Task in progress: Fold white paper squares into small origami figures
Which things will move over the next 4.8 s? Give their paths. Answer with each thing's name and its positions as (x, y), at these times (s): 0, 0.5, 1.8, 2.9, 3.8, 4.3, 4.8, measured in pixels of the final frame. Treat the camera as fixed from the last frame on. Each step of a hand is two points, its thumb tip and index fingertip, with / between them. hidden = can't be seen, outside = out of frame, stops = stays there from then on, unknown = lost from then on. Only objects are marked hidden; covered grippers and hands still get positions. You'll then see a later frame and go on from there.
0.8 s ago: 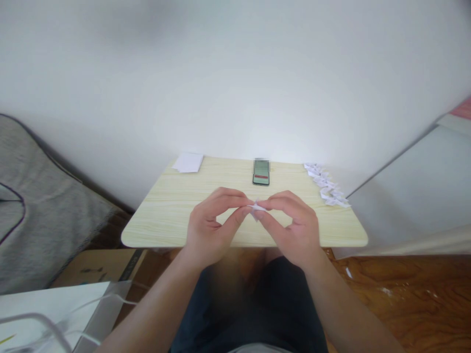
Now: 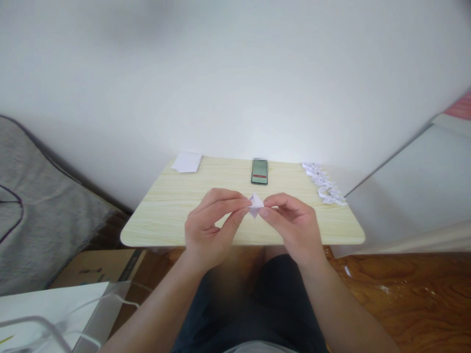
small white origami paper: (255, 204) (256, 206) (257, 216) (253, 224) (256, 219) stops
left hand: (247, 212)/(253, 205) (246, 215)/(252, 208) (247, 222)/(255, 217) (255, 225)/(257, 223) (249, 220)/(248, 224) (249, 215)/(249, 221) (249, 226)/(260, 222)
right hand: (261, 211)/(264, 207) (262, 212)/(263, 210) (261, 218)/(262, 214) (257, 225)/(257, 225) (260, 219)/(260, 223) (259, 223)/(260, 201) (258, 224)/(264, 216)

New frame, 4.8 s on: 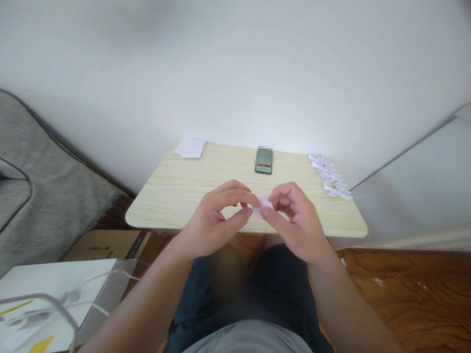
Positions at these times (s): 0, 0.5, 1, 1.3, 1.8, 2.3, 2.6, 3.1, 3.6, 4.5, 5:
small white origami paper: (263, 204) (263, 207) (263, 207) (263, 206) (261, 203) (260, 207) (263, 213) (263, 211) (262, 209) (261, 208) (259, 206)
left hand: (253, 212)/(266, 209) (253, 215)/(261, 216) (253, 214)/(261, 215) (256, 214)/(261, 213) (256, 207)/(256, 194) (248, 210)/(257, 206) (250, 215)/(263, 210) (259, 218)/(260, 209) (257, 211)/(256, 204) (258, 206)/(254, 221) (258, 206)/(251, 219)
right hand: (264, 210)/(270, 203) (261, 217)/(263, 212) (262, 218)/(269, 213) (263, 213)/(271, 211) (263, 213)/(273, 207) (270, 211)/(268, 206) (269, 210)/(275, 200) (264, 210)/(268, 205) (265, 208)/(268, 205) (269, 209)/(268, 215) (262, 210)/(262, 218)

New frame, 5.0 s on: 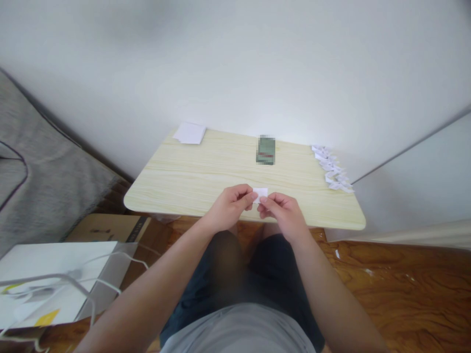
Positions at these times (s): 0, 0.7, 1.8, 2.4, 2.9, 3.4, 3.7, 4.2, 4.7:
small white origami paper: (260, 194) (260, 198) (256, 206) stops
left hand: (259, 194)/(251, 207) (256, 197)/(248, 209) (252, 208)/(252, 209) (251, 205)/(251, 208) stops
right hand: (263, 198)/(262, 206) (265, 195)/(264, 204) (262, 211)/(259, 210) (262, 207)/(261, 208) (262, 205)/(263, 208) (263, 201)/(264, 208) (260, 201)/(263, 210) stops

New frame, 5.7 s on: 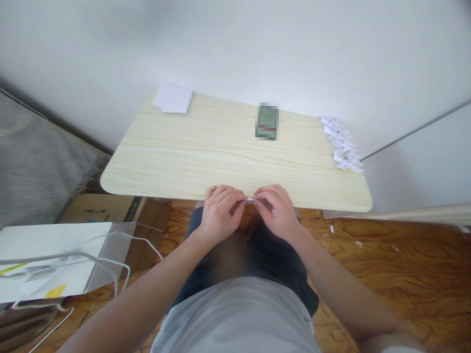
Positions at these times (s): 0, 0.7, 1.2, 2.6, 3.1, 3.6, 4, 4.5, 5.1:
small white origami paper: (250, 199) (253, 189) (255, 191) (251, 192) (249, 192) (250, 180) (253, 179) (258, 181) (259, 182)
left hand: (244, 202)/(247, 202) (249, 187)/(249, 187) (251, 191)/(251, 193) (248, 189)/(244, 199) (245, 187)/(241, 199) (248, 184)/(246, 180) (247, 183)/(250, 183) (251, 187)/(258, 185) (253, 187)/(260, 184)
right hand: (256, 201)/(254, 201) (259, 189)/(261, 188) (261, 189)/(261, 189) (253, 191)/(254, 191) (255, 190)/(254, 193) (258, 180)/(257, 181) (258, 182)/(257, 178) (260, 182)/(260, 180) (263, 184)/(263, 181)

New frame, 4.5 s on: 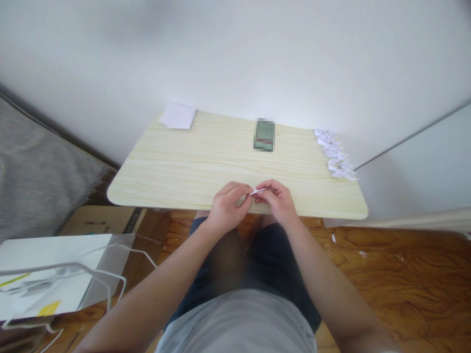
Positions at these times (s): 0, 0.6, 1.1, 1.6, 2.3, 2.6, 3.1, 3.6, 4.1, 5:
left hand: (249, 197)/(256, 194) (252, 197)/(258, 194) (252, 195)/(258, 193) (254, 195)/(256, 189) (256, 192)/(256, 186) (253, 192)/(252, 185) (248, 191)/(250, 192) (246, 194)/(249, 194) (247, 193)/(248, 194) (244, 186)/(245, 186)

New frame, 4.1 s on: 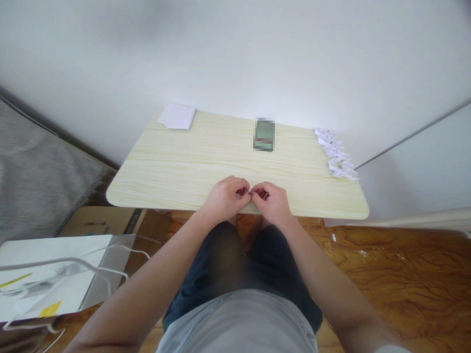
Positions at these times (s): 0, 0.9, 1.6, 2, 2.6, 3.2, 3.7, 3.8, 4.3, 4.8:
small white origami paper: (250, 193) (249, 188) (253, 188) (254, 188) (252, 189) (252, 188) (251, 186) (251, 185) (254, 180) (254, 181)
left hand: (247, 194)/(249, 195) (244, 186)/(245, 186) (253, 188)/(251, 188) (252, 188)/(251, 190) (251, 190)/(250, 196) (249, 189)/(247, 197) (247, 185)/(245, 196) (246, 185)/(245, 194) (245, 182)/(248, 187) (245, 183)/(251, 183)
right hand: (253, 193)/(251, 194) (250, 195)/(249, 191) (256, 190)/(260, 191) (256, 190)/(256, 191) (253, 191)/(253, 193) (255, 191)/(257, 197) (261, 186)/(257, 194) (261, 186)/(260, 191) (265, 180)/(265, 183) (264, 180)/(265, 180)

